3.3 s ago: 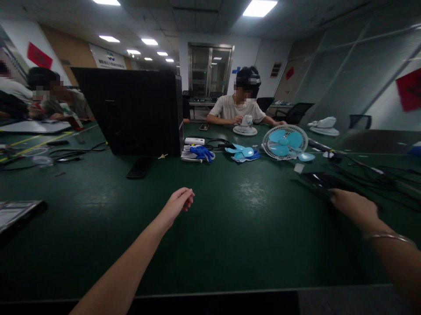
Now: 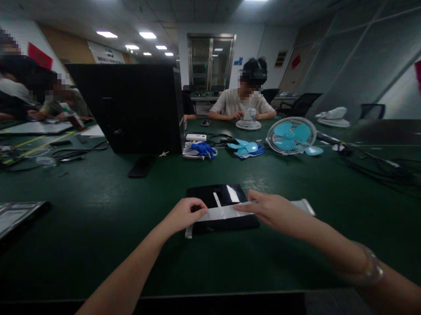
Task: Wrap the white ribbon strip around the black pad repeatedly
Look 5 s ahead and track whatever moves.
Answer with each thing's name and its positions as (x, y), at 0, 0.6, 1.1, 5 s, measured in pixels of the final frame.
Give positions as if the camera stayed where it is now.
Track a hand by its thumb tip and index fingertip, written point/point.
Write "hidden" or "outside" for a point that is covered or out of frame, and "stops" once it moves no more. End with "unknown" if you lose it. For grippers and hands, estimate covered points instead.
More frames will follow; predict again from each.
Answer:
white ribbon strip: (243, 210) (233, 214) (236, 213) (343, 187)
left hand: (207, 210)/(207, 213) (207, 214)/(202, 214) (207, 206)/(200, 208) (196, 191)/(199, 190)
right hand: (253, 211)/(233, 204) (242, 215)/(229, 211) (229, 233)/(218, 214) (328, 181)/(332, 184)

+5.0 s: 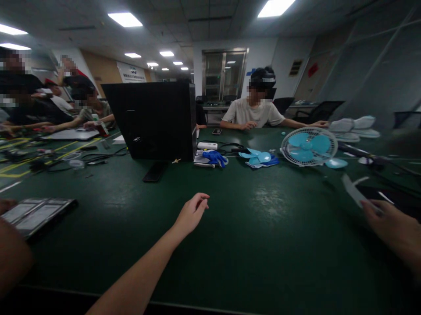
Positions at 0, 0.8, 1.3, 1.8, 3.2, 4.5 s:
black pad: (395, 206) (395, 206) (395, 206) (395, 207) (229, 222) (227, 219)
white ribbon strip: (372, 207) (252, 239) (255, 235) (256, 236) (252, 267) (248, 229)
left hand: (206, 200)/(209, 198) (220, 227)/(225, 234) (218, 222)/(222, 227) (220, 224)/(224, 227) (220, 242)/(213, 242) (216, 229)/(212, 223)
right hand: (352, 198)/(358, 202) (270, 240)/(264, 242) (339, 204)/(342, 197) (364, 210)/(382, 206) (256, 253)/(238, 241) (253, 241)/(234, 229)

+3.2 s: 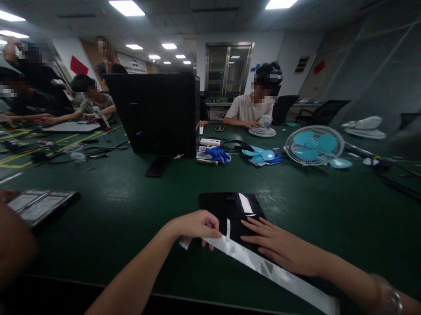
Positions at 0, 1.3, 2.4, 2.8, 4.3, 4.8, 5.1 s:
black pad: (234, 219) (230, 216) (239, 214) (276, 196) outside stops
white ribbon strip: (257, 263) (252, 226) (256, 224) (282, 207) hidden (318, 201) (262, 231)
left hand: (224, 238)/(216, 238) (219, 226)/(215, 219) (212, 201)/(210, 204) (214, 202)/(211, 206) (214, 204)/(212, 207) (213, 199)/(215, 195) (216, 204)/(222, 204)
right hand: (260, 250)/(241, 238) (257, 238)/(237, 225) (259, 237)/(249, 204) (289, 215)/(290, 193) unknown

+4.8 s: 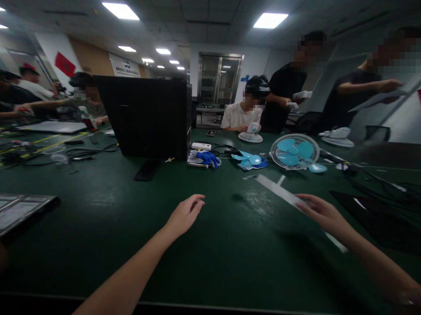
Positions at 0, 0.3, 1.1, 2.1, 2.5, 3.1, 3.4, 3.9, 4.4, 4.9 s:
black pad: (374, 216) (374, 216) (374, 216) (274, 203) (254, 201) (224, 221) stops
white ribbon strip: (297, 202) (248, 231) (247, 238) (246, 233) (245, 255) (240, 245) (237, 233) (240, 234) stops
left hand: (202, 202)/(204, 198) (205, 206)/(212, 206) (213, 226)/(212, 230) (212, 226)/(219, 226) (214, 235)/(218, 240) (211, 226)/(211, 232) (210, 222)/(210, 227) (214, 221)/(215, 222) (209, 224)/(208, 226) (210, 227)/(207, 226)
right hand: (300, 204)/(296, 197) (265, 234)/(253, 226) (304, 213)/(300, 207) unknown

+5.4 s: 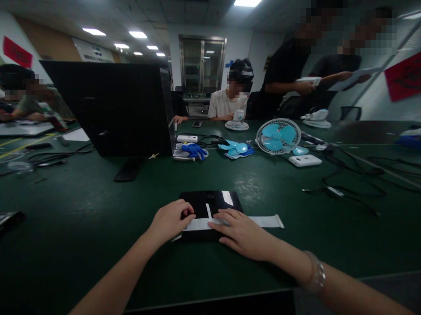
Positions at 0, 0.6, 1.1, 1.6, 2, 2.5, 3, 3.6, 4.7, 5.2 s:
black pad: (211, 215) (211, 215) (211, 215) (211, 215) (211, 215) (218, 213) (225, 210) (244, 200) (310, 185) (320, 188)
white ribbon strip: (229, 223) (230, 223) (229, 223) (230, 223) (230, 223) (237, 223) (243, 222) (256, 212) (313, 196) (322, 199)
left hand: (193, 215)/(192, 215) (192, 211)/(191, 199) (191, 206)/(185, 188) (187, 200)/(180, 186) (186, 199)/(179, 186) (185, 198)/(181, 190) (186, 200)/(182, 191) stops
right hand: (222, 241)/(208, 225) (223, 242)/(209, 226) (225, 243)/(210, 220) (226, 242)/(219, 208) (226, 242)/(215, 212) unknown

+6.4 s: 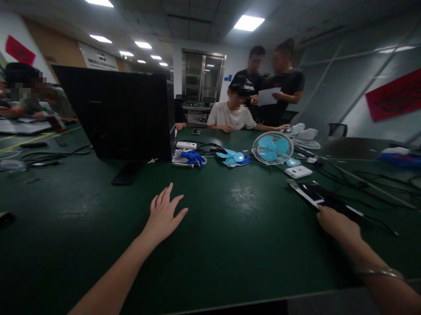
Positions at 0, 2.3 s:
white ribbon strip: (321, 208) (198, 188)
left hand: (186, 209)/(183, 197) (176, 191)/(175, 194)
right hand: (318, 211)/(317, 209) (306, 210)/(309, 202)

